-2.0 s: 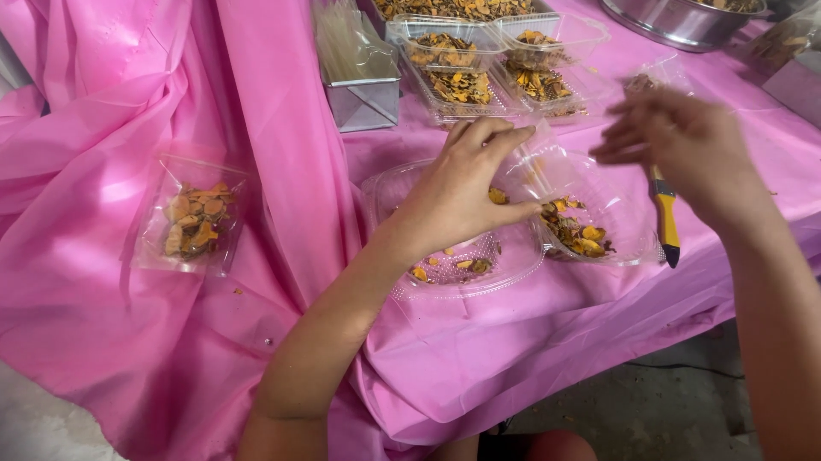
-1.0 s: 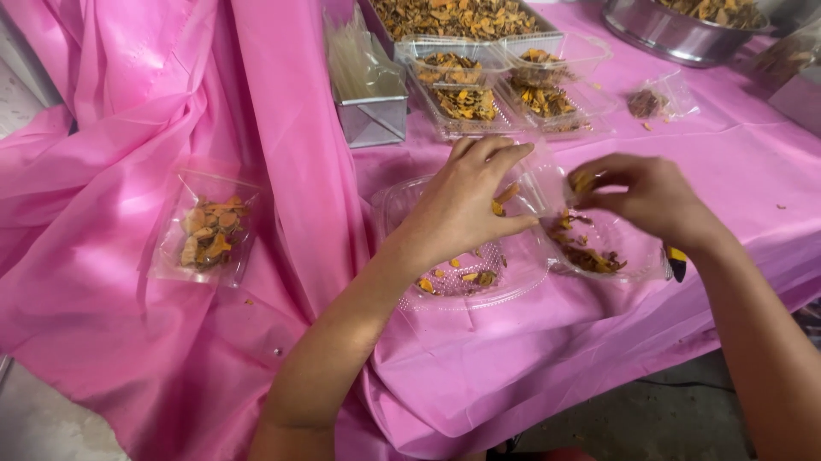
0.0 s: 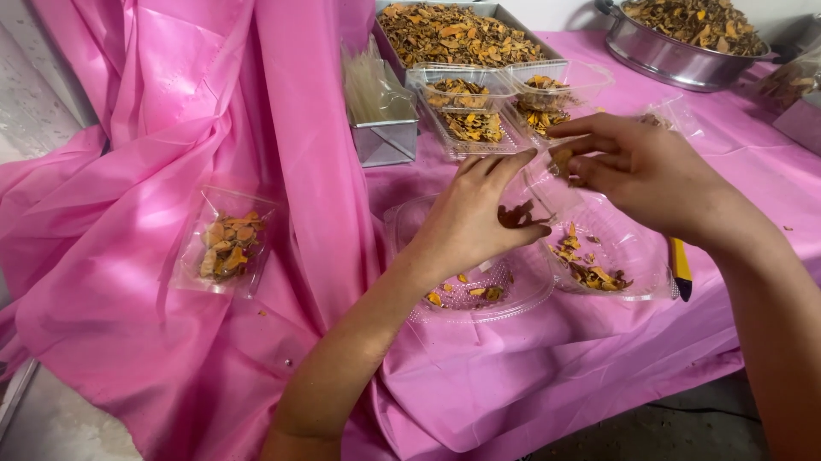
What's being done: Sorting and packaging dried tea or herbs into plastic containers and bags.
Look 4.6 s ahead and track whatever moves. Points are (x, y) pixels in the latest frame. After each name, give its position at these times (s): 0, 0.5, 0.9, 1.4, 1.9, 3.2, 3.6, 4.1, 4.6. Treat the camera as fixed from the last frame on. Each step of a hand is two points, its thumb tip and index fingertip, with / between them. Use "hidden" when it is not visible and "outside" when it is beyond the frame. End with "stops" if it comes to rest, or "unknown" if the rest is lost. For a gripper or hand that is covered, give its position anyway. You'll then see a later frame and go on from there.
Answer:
clear zip bag: (534, 195) (534, 196) (526, 203) (523, 203) (521, 203) (521, 206) (521, 205) (519, 201) (529, 203)
handful of dried herb pieces: (590, 270) (590, 270) (590, 270) (588, 266) (592, 271) hidden hidden hidden (609, 169)
left hand: (550, 231)/(533, 150) (548, 231)/(529, 153) (540, 239)/(529, 162) (540, 237)/(522, 161) (536, 235)/(516, 164) (536, 237)/(510, 164) (525, 233)/(511, 166) (527, 232)/(526, 159) (546, 237)/(537, 153)
right hand: (578, 165)/(553, 135) (575, 228)/(567, 217) (572, 210)/(550, 238) (585, 221)/(580, 226) (602, 229)/(605, 278) (558, 262)/(555, 282) (563, 265)/(550, 277) (565, 262)/(580, 285) (602, 137)/(594, 169)

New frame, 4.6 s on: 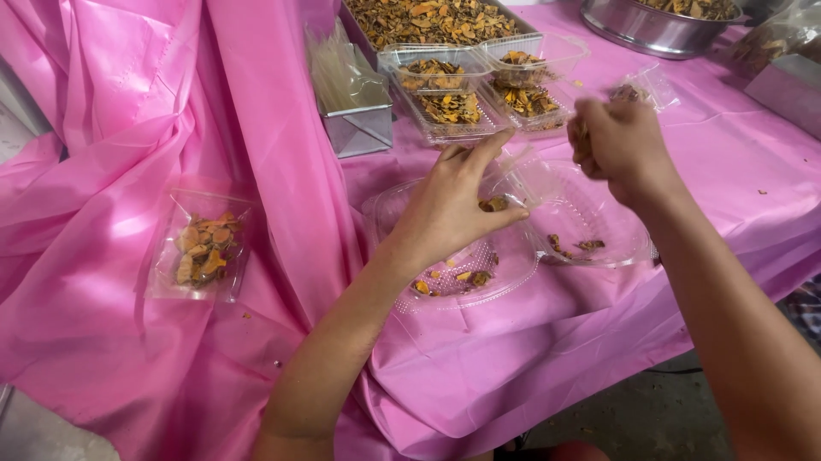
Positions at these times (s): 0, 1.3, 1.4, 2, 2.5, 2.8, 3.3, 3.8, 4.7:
clear zip bag: (505, 182) (511, 183) (511, 182) (516, 167) (493, 145) (502, 157) (501, 163) stops
handful of dried herb pieces: (581, 141) (540, 143) (538, 142) (526, 167) (489, 154) (495, 167) (492, 173) stops
left hand: (524, 215)/(510, 130) (527, 216)/(515, 128) (527, 217)/(513, 127) (530, 202)/(503, 109) (518, 163)/(472, 87) (527, 184)/(492, 102) (526, 191)/(491, 107) stops
right hand: (575, 110)/(570, 143) (556, 147)/(533, 144) (552, 138)/(531, 135) (566, 120)/(565, 94) (583, 259)/(568, 230) (600, 284)/(562, 244) (571, 286)/(546, 255) (590, 288)/(558, 264) (604, 276)/(585, 272)

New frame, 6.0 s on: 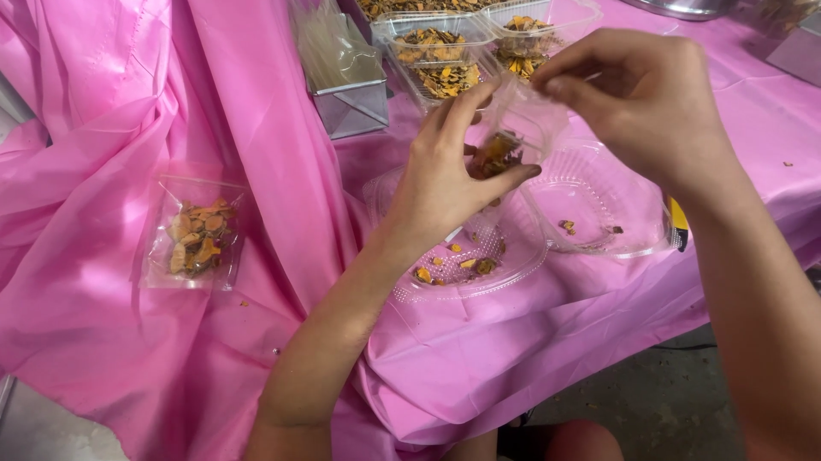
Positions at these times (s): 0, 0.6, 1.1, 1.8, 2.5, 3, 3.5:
clear zip bag: (508, 141) (515, 183) (510, 211) (526, 215) (521, 213) (525, 220) (533, 209)
handful of dried herb pieces: (496, 155) (518, 197) (511, 223) (525, 229) (518, 230) (523, 239) (530, 224)
left hand: (535, 175)/(494, 82) (523, 145)/(529, 123) (527, 159)/(527, 145) (539, 164)/(535, 159) (531, 154)/(516, 166) (538, 163)/(536, 160) (536, 162)/(532, 143)
right hand: (547, 90)/(538, 79) (582, 141)/(577, 132) (562, 165)/(547, 153) (559, 168)/(557, 176) (540, 168)/(549, 170) (547, 177)/(555, 176) (593, 172)/(594, 157)

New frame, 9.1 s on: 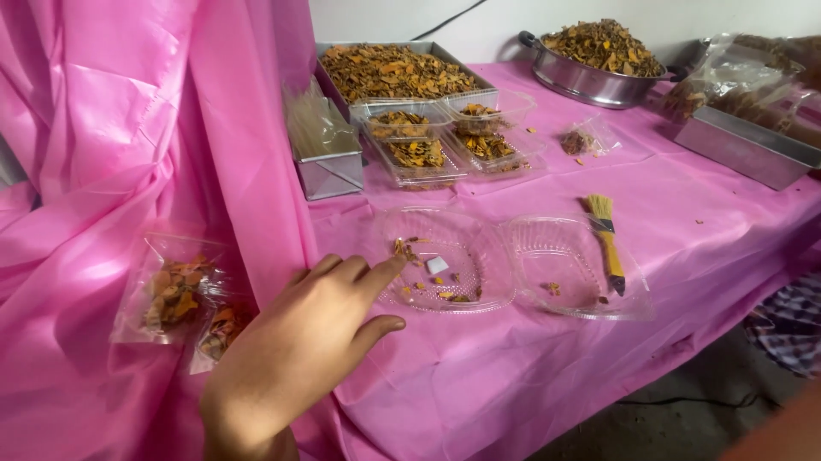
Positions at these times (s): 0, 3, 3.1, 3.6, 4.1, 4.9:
nearly empty clear clamshell container: (505, 262) (565, 192) (568, 203) (575, 211) (589, 195) (604, 187)
yellow-handled brush: (607, 243) (597, 147) (578, 149) (554, 200) (599, 152) (456, 126)
left hand: (403, 325)/(414, 250) (434, 326)/(412, 298) (433, 329)/(411, 298) (430, 332)/(412, 301) (434, 329)/(414, 300) (434, 322)/(413, 296)

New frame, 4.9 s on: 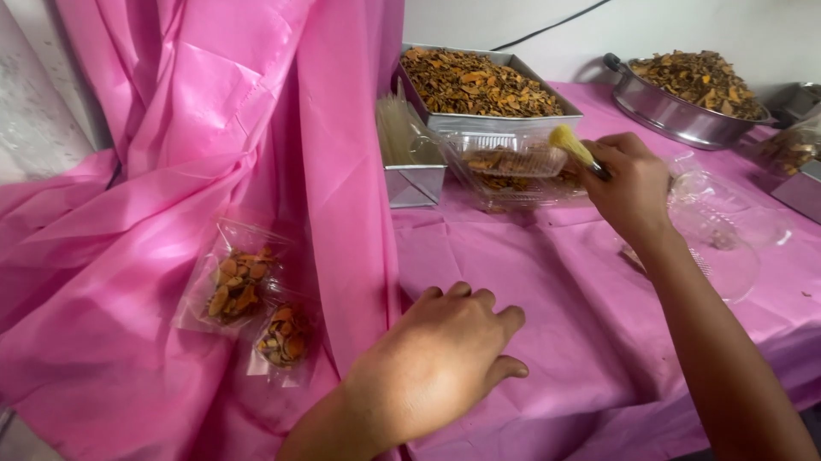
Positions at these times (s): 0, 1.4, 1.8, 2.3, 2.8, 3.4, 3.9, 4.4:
yellow-handled brush: (597, 166) (730, 414) (746, 397) (810, 402) (688, 315) (671, 311) (644, 348) (654, 360)
clear clamshell container full of dried herbs: (545, 158) (528, 310) (528, 310) (528, 310) (528, 310) (522, 306) (510, 316) (503, 316)
left hand: (523, 372)/(499, 337) (472, 305)/(503, 279) (480, 321)/(520, 289) (431, 300)/(465, 296) (428, 295)/(458, 298) (509, 363)/(542, 310) (530, 347)/(524, 333) (541, 350)/(562, 360)
right hand: (572, 164)/(583, 143) (727, 394)/(710, 338) (761, 386)/(727, 354) outside/(805, 363) (699, 318)/(683, 303) (673, 309)/(666, 303) (654, 342)/(639, 336) (667, 359)/(649, 350)

